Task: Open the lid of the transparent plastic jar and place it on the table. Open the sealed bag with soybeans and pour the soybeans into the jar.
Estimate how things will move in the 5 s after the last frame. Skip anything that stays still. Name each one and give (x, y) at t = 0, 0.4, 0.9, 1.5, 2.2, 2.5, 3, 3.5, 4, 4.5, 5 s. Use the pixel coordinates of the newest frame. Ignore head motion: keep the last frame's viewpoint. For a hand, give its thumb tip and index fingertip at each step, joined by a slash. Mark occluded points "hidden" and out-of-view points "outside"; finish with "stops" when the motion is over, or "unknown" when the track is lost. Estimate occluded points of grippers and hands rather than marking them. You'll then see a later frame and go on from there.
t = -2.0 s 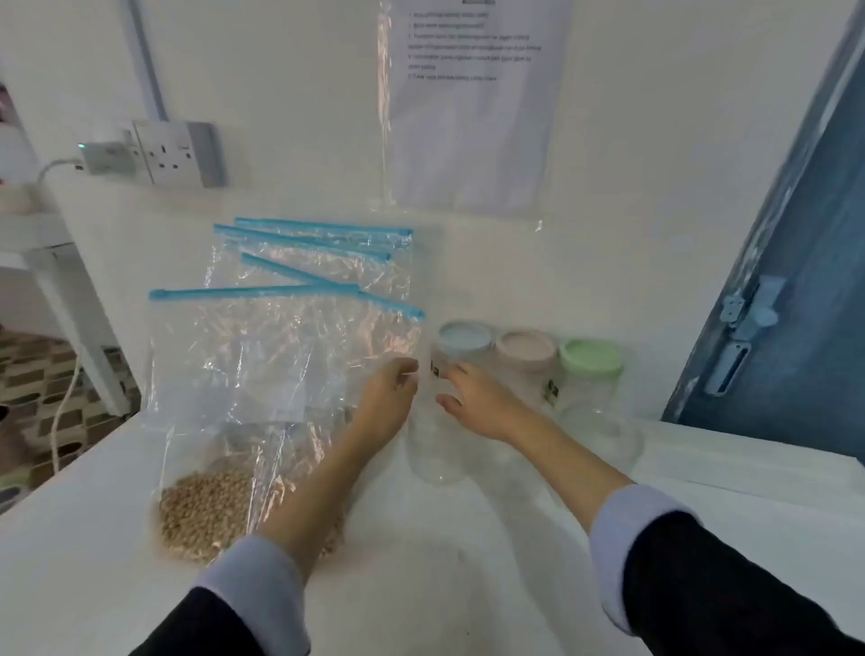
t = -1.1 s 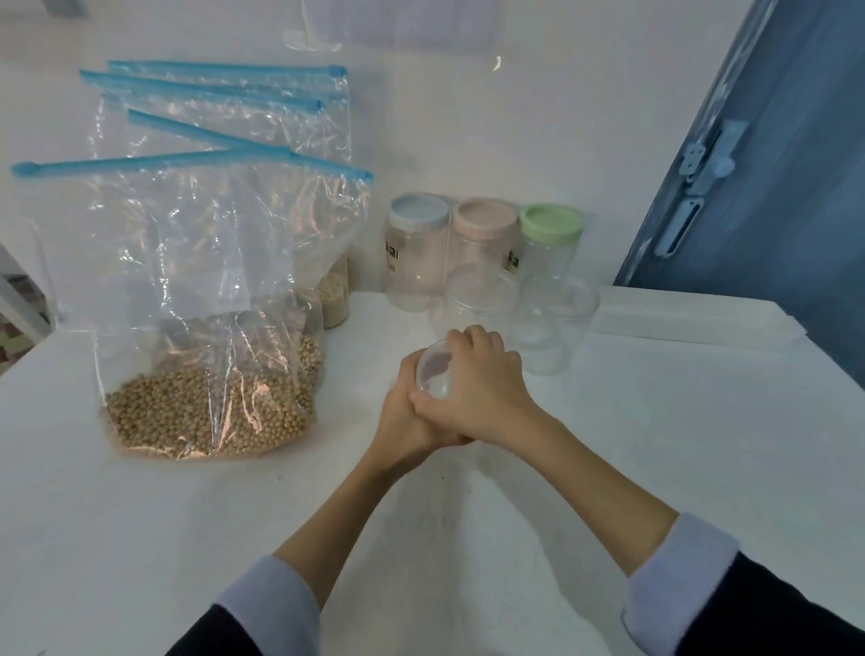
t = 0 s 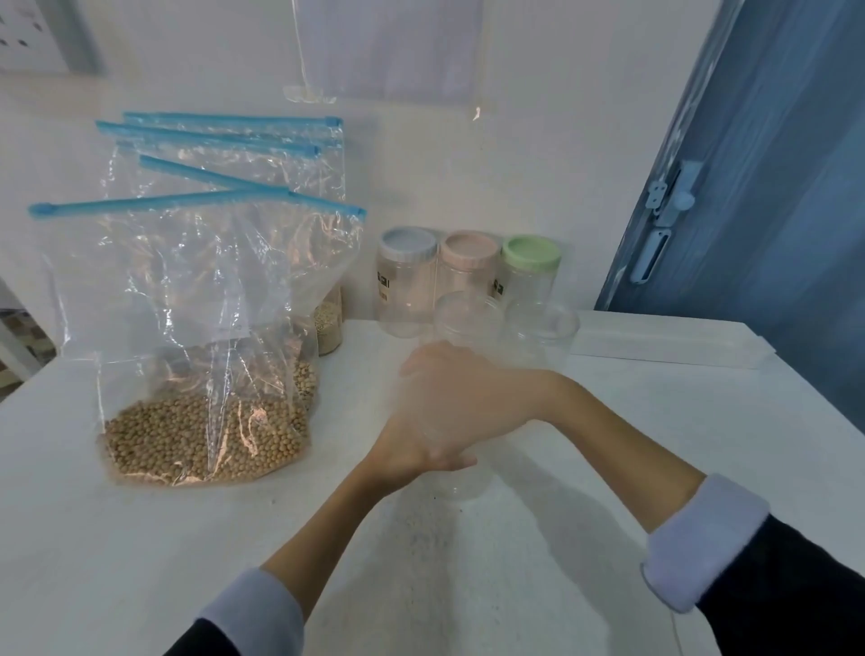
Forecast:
transparent round jar lid: (453, 391) (457, 356) (532, 440) (529, 460) hidden hidden hidden hidden hidden hidden hidden
blue-zip clear bag of soybeans: (189, 345) (189, 345) (189, 345) (189, 345) (198, 353) (170, 342) (145, 339) (156, 343) (95, 339) (26, 369) (108, 420)
left hand: (482, 462)/(449, 380) (480, 464)/(449, 383) (484, 466)/(444, 384) (398, 385)/(372, 365) (51, 224)/(35, 215) outside outside outside outside (96, 144)/(81, 166) (152, 250)/(115, 239)
right hand: (431, 450)/(404, 369) (430, 397)/(417, 329) (547, 435)/(551, 417) (528, 342)/(526, 331) (117, 207)/(113, 197) (10, 177)/(9, 163) (37, 155)/(52, 168) (269, 175)/(262, 174) (68, 174)/(77, 178) (36, 184)/outside (139, 249)/(144, 254)

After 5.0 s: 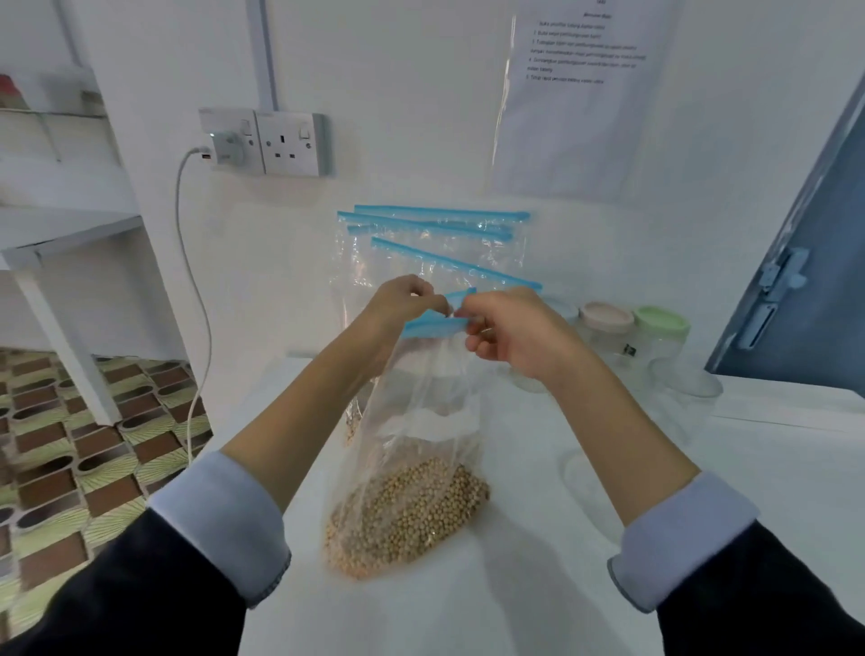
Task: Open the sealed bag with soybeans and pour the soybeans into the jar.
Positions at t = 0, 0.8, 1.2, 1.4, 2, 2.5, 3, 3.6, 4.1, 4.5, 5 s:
blue-zip clear bag of soybeans: (416, 446) (434, 435) (428, 434) (426, 440) (418, 439) (458, 396) (443, 424) (428, 413) (445, 340) (441, 317) (483, 288)
left hand: (445, 313)/(432, 304) (441, 247)/(452, 240) (452, 298)/(462, 308) (441, 313)/(441, 313) (384, 282)/(375, 295) (347, 198)/(339, 208) (369, 276)/(376, 268) (391, 243)/(385, 237) (351, 355)/(373, 374) (354, 383)/(374, 377) (358, 303)/(360, 313)
right hand: (457, 313)/(459, 317) (541, 315)/(536, 317) (524, 308)/(518, 308) (513, 312)/(507, 300) (491, 381)/(495, 381) (573, 210)/(570, 223) (524, 269)/(545, 295) (397, 277)/(405, 281) (424, 174)/(433, 191) (427, 140)/(437, 158) (545, 107)/(562, 100)

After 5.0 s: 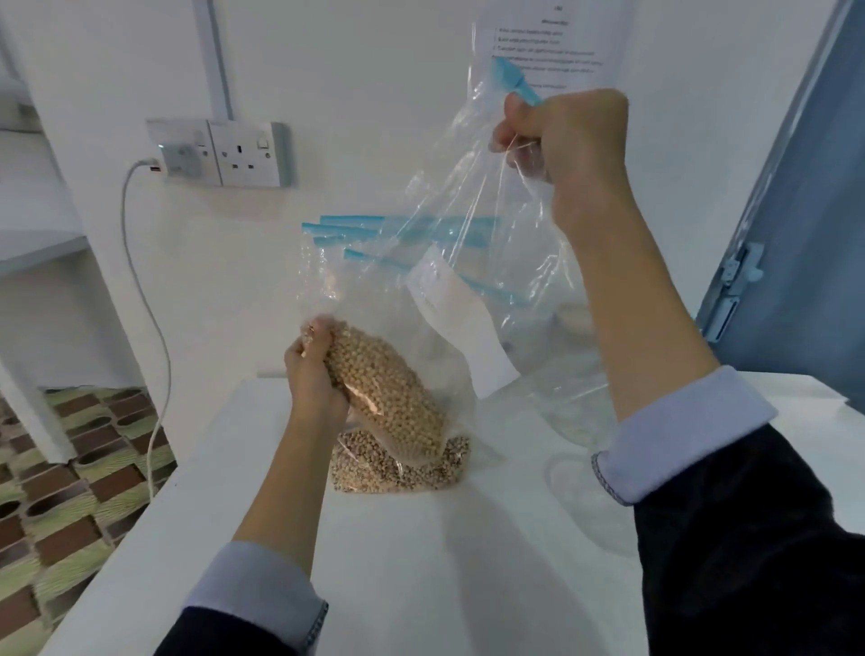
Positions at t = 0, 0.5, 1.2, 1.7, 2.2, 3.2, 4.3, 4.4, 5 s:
blue-zip clear bag of soybeans: (457, 298) (523, 289) (582, 320) (563, 340) (545, 334) (551, 353) (557, 361) stops
left hand: (326, 319)/(329, 329) (363, 279)/(373, 281) (390, 277)/(359, 273) (379, 282)/(362, 271) (366, 274)/(369, 279) (364, 264)/(370, 260) (383, 261)/(422, 271) (388, 252)/(422, 264) (372, 236)/(404, 237)
right hand: (509, 109)/(526, 102) (612, 102)/(609, 111) (687, 178)/(685, 189) (673, 228)/(676, 239) (649, 234)/(645, 244) (685, 267)/(675, 273) (681, 274)/(669, 280) (682, 273)/(669, 278) (698, 279)/(683, 283)

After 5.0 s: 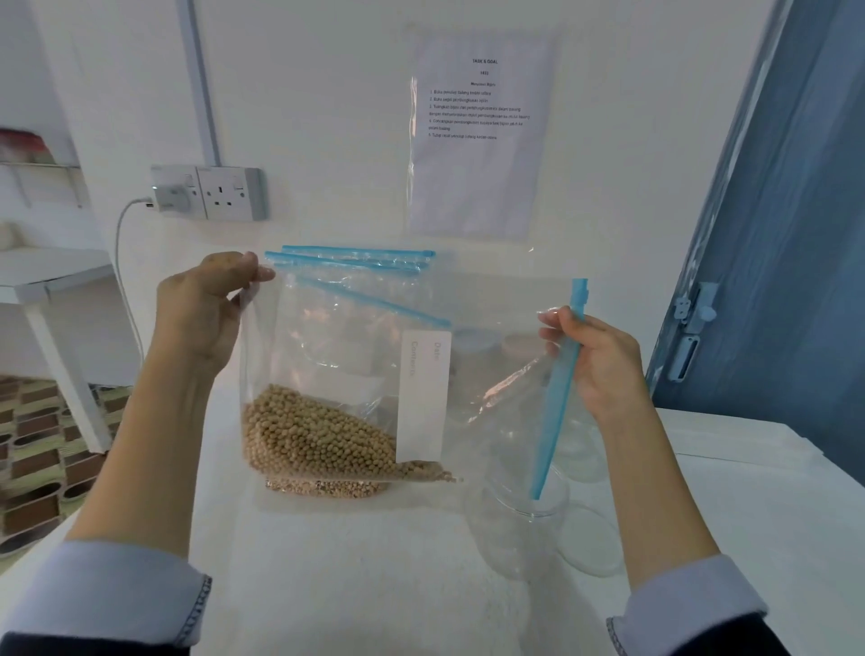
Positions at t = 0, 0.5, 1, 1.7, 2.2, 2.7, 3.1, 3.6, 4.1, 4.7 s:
blue-zip clear bag of soybeans: (406, 379) (413, 371) (417, 370) (412, 362) (417, 359) (418, 362) (408, 360) stops
left hand: (253, 264)/(258, 266) (265, 235)/(271, 234) (283, 228)/(292, 235) (289, 207)/(286, 216) (306, 195)/(305, 205) (300, 194)/(306, 202) (282, 194)/(293, 213) (272, 194)/(284, 215) (290, 242)/(302, 234) (278, 207)/(293, 224)
right hand: (559, 313)/(548, 316) (575, 307)/(564, 308) (567, 311)/(555, 315) (576, 308)/(565, 310) (584, 321)/(572, 322) (578, 319)/(568, 321) (568, 306)/(557, 317) (574, 294)/(561, 314) stops

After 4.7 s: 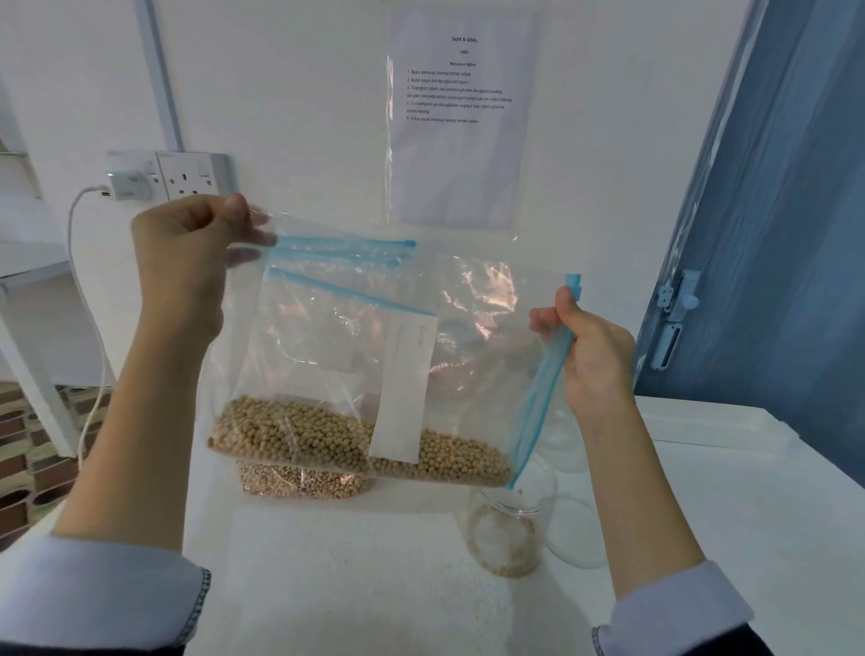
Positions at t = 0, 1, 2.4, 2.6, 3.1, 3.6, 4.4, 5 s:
blue-zip clear bag of soybeans: (389, 357) (386, 356) (386, 354) (388, 353) (394, 362) (401, 358) (419, 374) (425, 373)
left hand: (240, 192)/(257, 212) (245, 190)/(262, 221) (214, 166)/(231, 197) (218, 175)/(229, 207) (231, 178)/(230, 219) (254, 170)/(250, 214) (268, 216)/(241, 239) (265, 209)/(251, 230)

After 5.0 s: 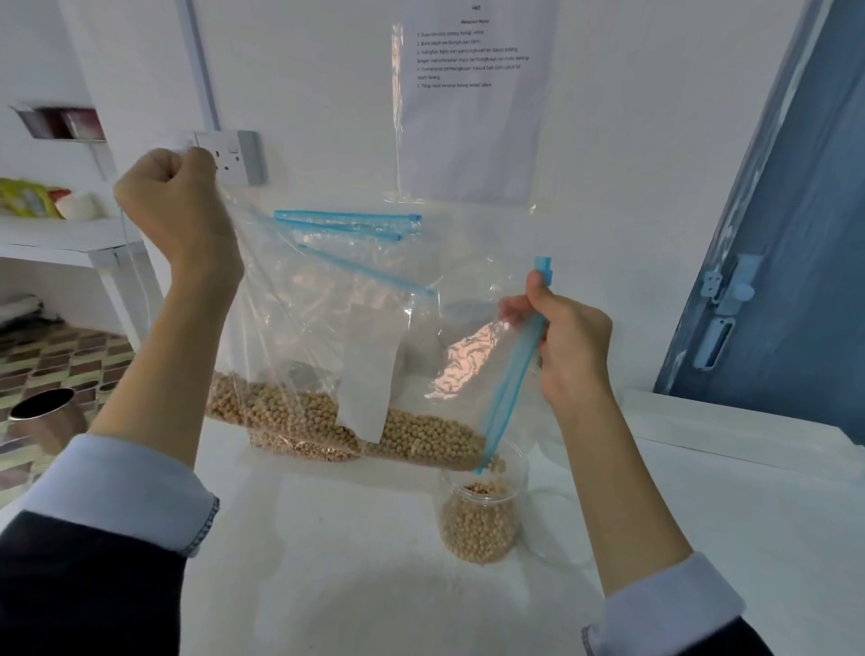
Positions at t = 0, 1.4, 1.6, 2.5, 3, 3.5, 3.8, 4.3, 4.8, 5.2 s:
blue-zip clear bag of soybeans: (368, 344) (353, 331) (357, 331) (341, 324) (341, 323) (331, 322) (346, 326) (356, 336) (352, 339) (360, 346)
left hand: (216, 174)/(190, 192) (200, 160)/(163, 178) (210, 165)/(170, 182) (175, 142)/(131, 161) (178, 129)/(146, 148) (161, 121)/(126, 143) (195, 136)/(164, 156) (240, 144)/(201, 163) (224, 141)/(180, 154) (241, 129)/(208, 148)
right hand: (530, 274)/(515, 299) (515, 263)/(504, 287) (518, 260)/(510, 283) (511, 246)/(497, 273) (516, 245)/(500, 271) (506, 242)/(492, 270) (511, 248)/(500, 274) (512, 258)/(502, 281) (518, 264)/(507, 289) (514, 267)/(503, 292)

